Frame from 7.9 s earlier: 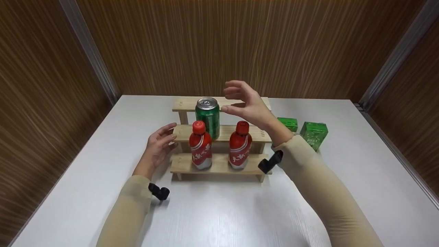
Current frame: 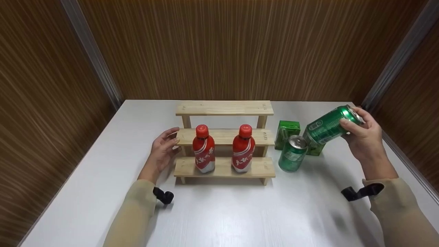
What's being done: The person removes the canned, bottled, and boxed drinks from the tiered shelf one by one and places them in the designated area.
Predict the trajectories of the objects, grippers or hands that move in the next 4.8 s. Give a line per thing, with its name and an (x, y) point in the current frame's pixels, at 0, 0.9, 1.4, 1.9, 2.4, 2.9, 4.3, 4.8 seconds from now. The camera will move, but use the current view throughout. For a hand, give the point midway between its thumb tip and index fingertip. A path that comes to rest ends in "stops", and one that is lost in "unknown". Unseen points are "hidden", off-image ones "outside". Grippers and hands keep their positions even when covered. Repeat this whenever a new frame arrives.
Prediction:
green soda can: (334, 125) (335, 139) (330, 145) (327, 152) (324, 156) stops
right hand: (348, 112) (346, 126) (340, 135) (335, 140) (330, 144) (331, 144) (336, 132) (320, 134)

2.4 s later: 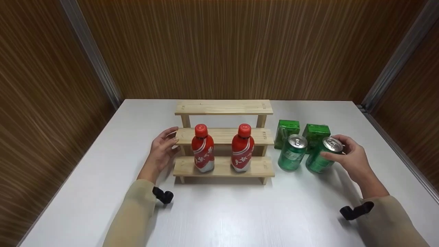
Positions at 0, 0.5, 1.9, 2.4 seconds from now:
right hand: (329, 143) (330, 143) (336, 131) (319, 133)

